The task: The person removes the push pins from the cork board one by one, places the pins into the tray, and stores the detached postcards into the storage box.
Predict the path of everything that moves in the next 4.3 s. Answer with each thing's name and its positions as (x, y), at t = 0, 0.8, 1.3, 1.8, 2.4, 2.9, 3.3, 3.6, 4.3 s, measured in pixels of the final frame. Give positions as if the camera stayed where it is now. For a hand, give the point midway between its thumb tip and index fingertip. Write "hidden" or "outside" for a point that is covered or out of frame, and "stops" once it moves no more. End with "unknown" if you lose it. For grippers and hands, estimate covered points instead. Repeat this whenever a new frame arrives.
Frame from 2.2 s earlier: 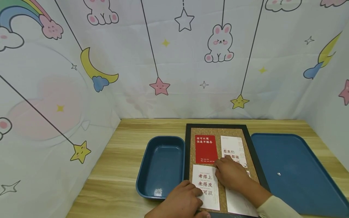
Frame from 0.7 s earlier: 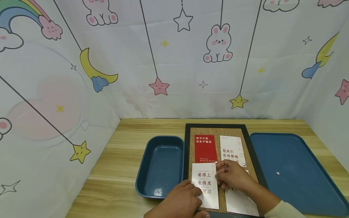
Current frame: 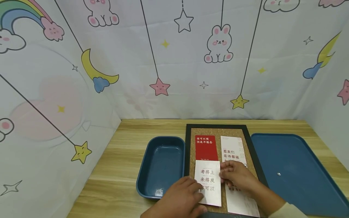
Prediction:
white postcard with three lines of large red text (考得上 来得及 你可以): (208, 182) (208, 178) (207, 175) (205, 174) (204, 174) (202, 174) (200, 174) stops
left hand: (201, 202) (190, 180) (181, 173) (173, 169) (165, 167) (158, 165) (155, 165) (151, 164) (142, 164)
right hand: (216, 169) (217, 165) (217, 163) (215, 162) (213, 161) (212, 161) (210, 161) stops

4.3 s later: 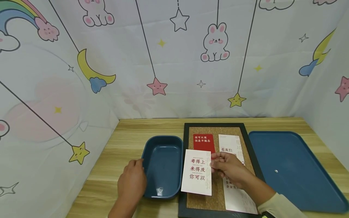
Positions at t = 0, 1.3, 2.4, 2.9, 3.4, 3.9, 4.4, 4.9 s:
white postcard with three lines of large red text (考得上 来得及 你可以): (197, 171) (191, 170) (185, 169) (182, 169) (179, 169) (176, 169) (174, 169) (173, 169)
right hand: (207, 159) (202, 158) (196, 157) (193, 157) (190, 157) (187, 157) (185, 157) (184, 157)

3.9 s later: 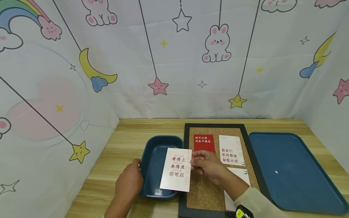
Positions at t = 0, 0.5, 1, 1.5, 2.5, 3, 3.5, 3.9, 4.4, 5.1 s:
white postcard with three lines of large red text (考得上 来得及 你可以): (177, 169) (175, 169) (173, 169) (172, 169) (163, 171) stops
left hand: (138, 164) (137, 164) (137, 164) (137, 164) (137, 165) (137, 164) (140, 164) (140, 164) (145, 162) (156, 163)
right hand: (188, 157) (186, 157) (184, 157) (183, 157) (185, 157) (187, 157) (191, 157) (194, 156) (198, 156) (205, 157)

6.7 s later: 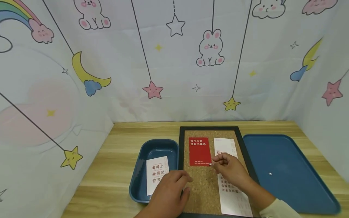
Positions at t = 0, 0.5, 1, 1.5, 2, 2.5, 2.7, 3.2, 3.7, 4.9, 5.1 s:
left hand: (188, 184) (198, 193) (204, 198) (207, 202) (212, 207) (214, 212) (215, 214) (218, 217) outside stops
right hand: (210, 161) (211, 162) (212, 163) (215, 164) (217, 165) (220, 166) (221, 167) (223, 169) (225, 169) (230, 169) (230, 169)

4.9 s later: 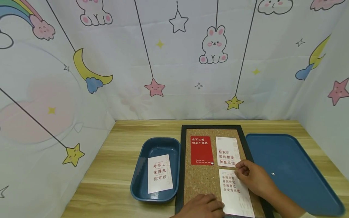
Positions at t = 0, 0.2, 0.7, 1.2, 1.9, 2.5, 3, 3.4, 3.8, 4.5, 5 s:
right hand: (232, 169) (232, 168) (234, 169) (236, 169) (237, 172) (237, 174) (237, 175) (238, 175) (237, 174) (239, 172) (241, 172)

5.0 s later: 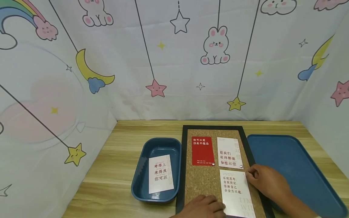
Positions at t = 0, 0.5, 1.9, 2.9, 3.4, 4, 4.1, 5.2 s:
silver push pin: (247, 173) (250, 173) (255, 174) (261, 175) hidden hidden hidden hidden
right hand: (242, 173) (244, 174) (251, 174) (257, 175) (258, 174) (252, 174) (251, 174) (243, 175)

